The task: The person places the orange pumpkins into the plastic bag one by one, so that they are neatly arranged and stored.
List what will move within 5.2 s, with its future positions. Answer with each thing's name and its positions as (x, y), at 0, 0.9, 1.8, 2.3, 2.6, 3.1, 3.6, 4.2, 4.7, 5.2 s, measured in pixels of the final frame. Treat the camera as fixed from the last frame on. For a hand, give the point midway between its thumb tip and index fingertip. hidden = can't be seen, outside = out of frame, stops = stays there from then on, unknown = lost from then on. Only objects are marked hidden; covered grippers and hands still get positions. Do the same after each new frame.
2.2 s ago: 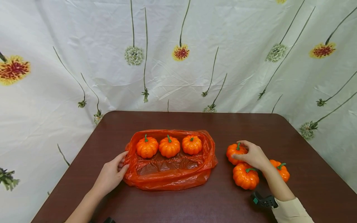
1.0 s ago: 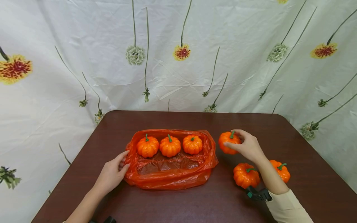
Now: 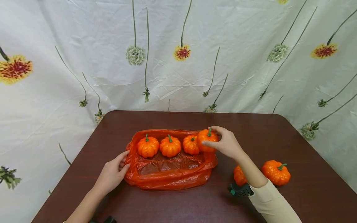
small orange pumpkin: (208, 141) (187, 145) (168, 153) (158, 159) (152, 161) (146, 165) stops
right hand: (198, 135) (177, 140) (157, 148) (147, 153) (142, 156) (136, 161) (136, 163) (143, 160) (163, 154) (183, 151)

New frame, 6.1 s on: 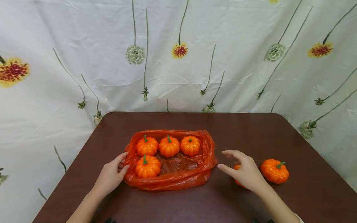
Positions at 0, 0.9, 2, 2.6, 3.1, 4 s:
small orange pumpkin: (274, 171) (274, 171) (274, 170) (274, 170) (275, 168) (265, 157)
right hand: (212, 158) (258, 160) (268, 162) (266, 162) (267, 160) (256, 149)

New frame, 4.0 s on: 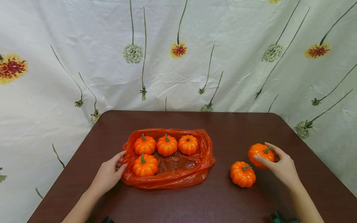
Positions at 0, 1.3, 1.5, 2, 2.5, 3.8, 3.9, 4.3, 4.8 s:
small orange pumpkin: (262, 156) (219, 143) (211, 144) (196, 144) (185, 146) (170, 166) stops
right hand: (253, 148) (209, 137) (201, 138) (185, 139) (174, 141) (158, 162) (158, 162) (161, 161) (177, 154)

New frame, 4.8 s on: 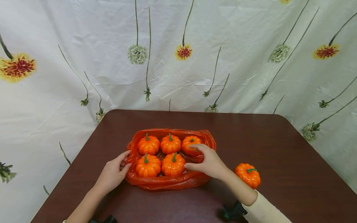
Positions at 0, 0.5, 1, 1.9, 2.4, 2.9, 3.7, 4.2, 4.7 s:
small orange pumpkin: (248, 176) (248, 176) (248, 176) (248, 176) (248, 176) (247, 177) (238, 165) (223, 157) (211, 153)
right hand: (180, 155) (194, 151) (209, 147) (234, 155) (237, 165) (237, 169) (228, 157) (213, 151) (200, 147)

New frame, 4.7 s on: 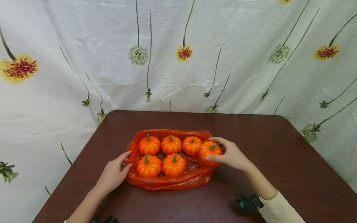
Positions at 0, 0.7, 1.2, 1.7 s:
small orange pumpkin: (211, 154) (198, 154) (197, 160) hidden
right hand: (200, 148) (187, 149) (187, 155) unknown

